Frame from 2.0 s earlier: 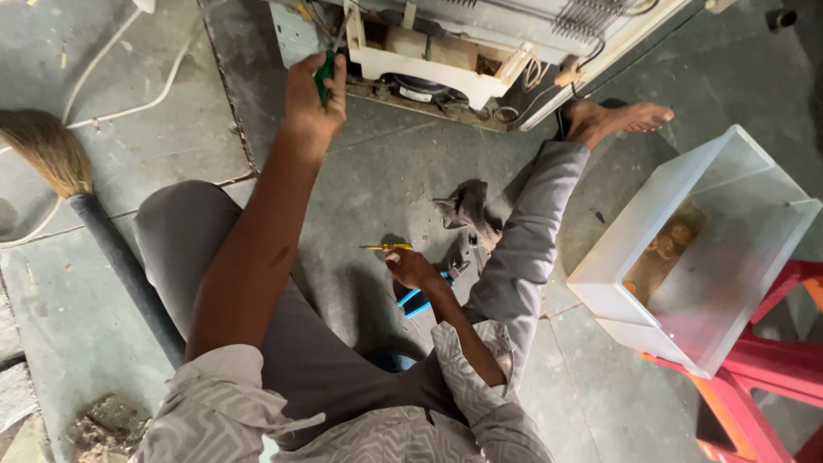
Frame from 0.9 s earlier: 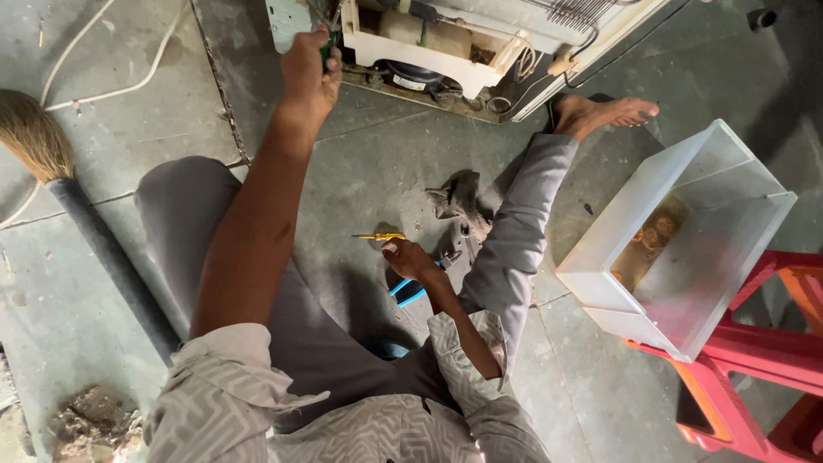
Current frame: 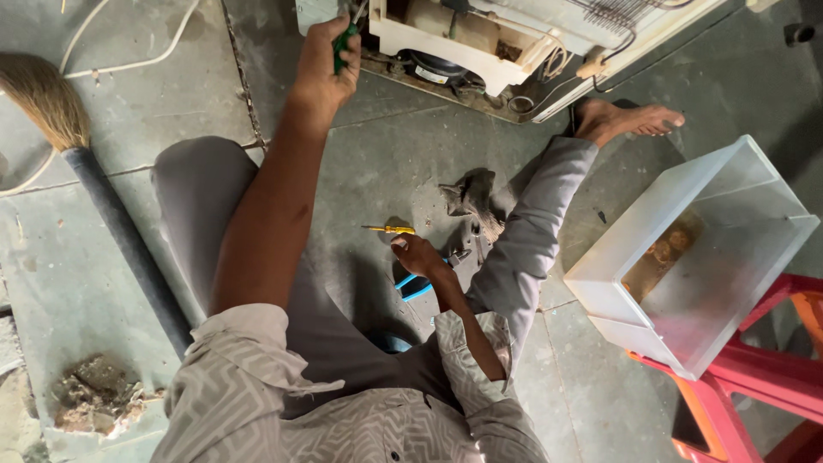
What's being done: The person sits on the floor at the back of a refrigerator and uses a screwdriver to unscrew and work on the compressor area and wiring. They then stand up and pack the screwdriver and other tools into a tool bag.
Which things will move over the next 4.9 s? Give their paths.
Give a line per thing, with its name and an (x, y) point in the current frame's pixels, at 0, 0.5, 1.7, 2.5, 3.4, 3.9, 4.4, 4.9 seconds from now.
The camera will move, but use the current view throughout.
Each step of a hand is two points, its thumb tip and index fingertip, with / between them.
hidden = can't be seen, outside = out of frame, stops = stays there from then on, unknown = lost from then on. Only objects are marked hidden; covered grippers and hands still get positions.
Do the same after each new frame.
green-handled screwdriver: (348, 32) (357, 18) (359, 11) (361, 16) (359, 22) (361, 16) stops
left hand: (343, 5)/(345, 13) (366, 26)/(356, 15) outside/(364, 2) (364, 18)/(353, 3) (357, 10)/(361, 4) outside/(365, 9) (356, 2)/outside (351, 1)/(358, 15)

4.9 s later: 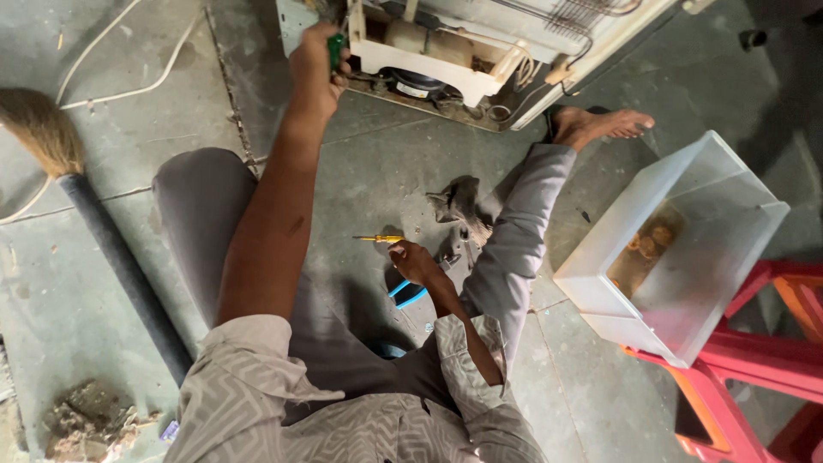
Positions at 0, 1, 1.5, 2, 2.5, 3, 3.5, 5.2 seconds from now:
left hand: (332, 27)/(339, 40) (346, 31)/(333, 23) (320, 29)/(335, 22) (361, 48)/(344, 33) (312, 27)/(332, 21) (351, 28)/(345, 23) (336, 28)/(344, 34) (356, 45)/(341, 42)

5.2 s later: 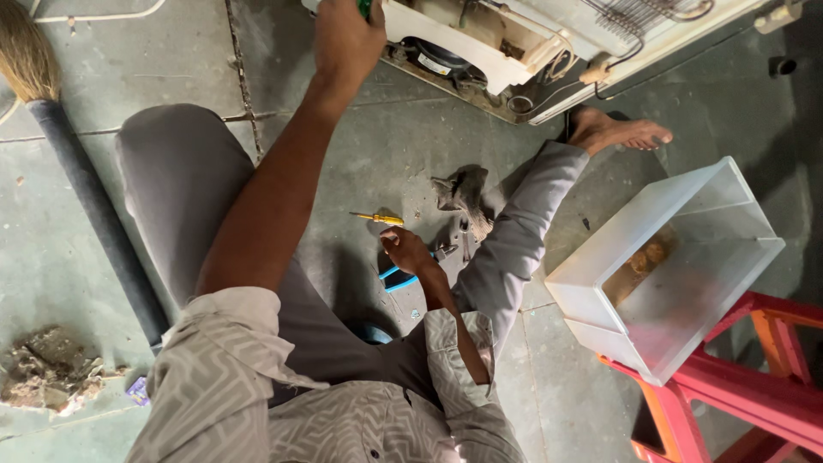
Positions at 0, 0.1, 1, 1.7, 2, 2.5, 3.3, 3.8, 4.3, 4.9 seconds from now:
green-handled screwdriver: (365, 5) hidden hidden (370, 10) (363, 14) (353, 22) hidden hidden hidden (381, 217)
right hand: (383, 240)/(381, 235) (385, 239)/(383, 235) (380, 240)/(378, 237) (382, 241)/(381, 238) (372, 243)/(370, 239) (384, 239)/(383, 236) (377, 243)/(377, 239) (380, 242)/(379, 238) (382, 241)/(381, 237) (396, 184)/(373, 194)

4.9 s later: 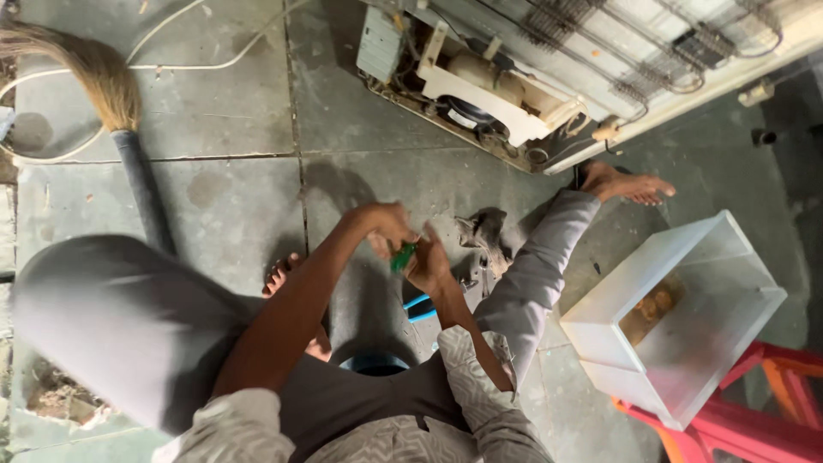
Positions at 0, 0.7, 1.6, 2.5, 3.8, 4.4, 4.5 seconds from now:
green-handled screwdriver: (406, 252) (415, 273) (370, 266) (323, 133) (377, 142) (391, 164) (390, 159)
low round blue stool: (375, 367) (375, 367) (375, 367) (342, 379) (247, 298) (267, 279) (267, 279)
left hand: (413, 234)/(400, 237) (398, 178)/(390, 172) (342, 194)/(328, 168) (382, 325)/(376, 312) (350, 309)/(352, 314) (350, 158)/(353, 151) (352, 133)/(348, 124)
right hand: (423, 222)/(401, 231) (418, 250)/(413, 253) (369, 250)/(366, 242) (309, 122)/(296, 122) (374, 134)/(363, 142) (387, 150)/(385, 141) (387, 149)/(384, 140)

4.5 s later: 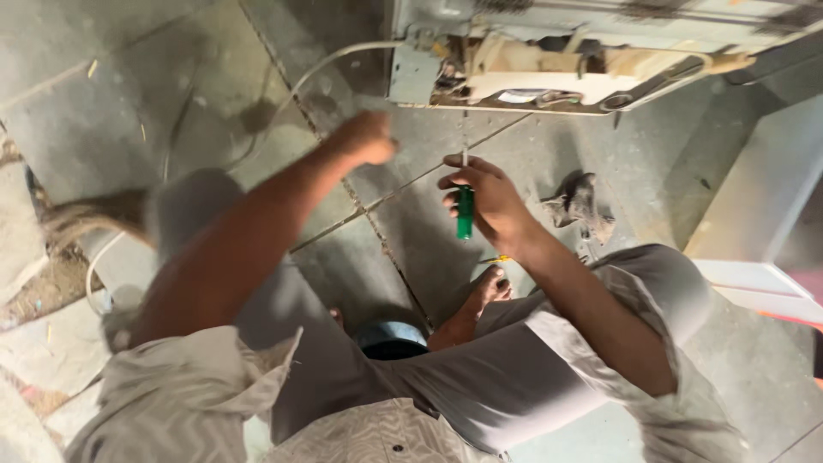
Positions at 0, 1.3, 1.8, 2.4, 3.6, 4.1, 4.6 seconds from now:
green-handled screwdriver: (464, 184) (444, 174) (463, 181) (462, 182) (452, 137) (423, 117) (431, 114)
left hand: (393, 149)/(383, 138) (412, 93)/(406, 95) (415, 91)/(414, 91) (418, 83)/(408, 83) (420, 91)/(411, 86) (407, 85)/(409, 81) (410, 91)/(410, 91)
right hand: (459, 177)/(447, 163) (433, 165)/(421, 160) (452, 169)/(443, 168) (451, 172)/(444, 172) (440, 123)/(438, 120) (411, 82)/(410, 80) (413, 82)/(422, 83)

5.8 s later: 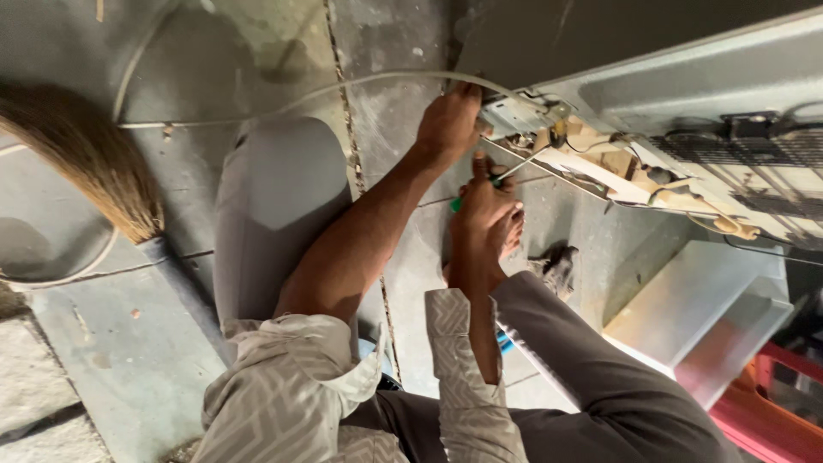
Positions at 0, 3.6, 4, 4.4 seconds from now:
green-handled screwdriver: (494, 181) (458, 174) (470, 168) (439, 172)
left hand: (486, 129)/(478, 77) (472, 102)/(448, 119) (445, 146)/(438, 149) (456, 117)/(451, 116)
right hand: (480, 153)/(490, 170) (455, 150)/(477, 139) (448, 155)/(486, 139) (423, 175)/(454, 151)

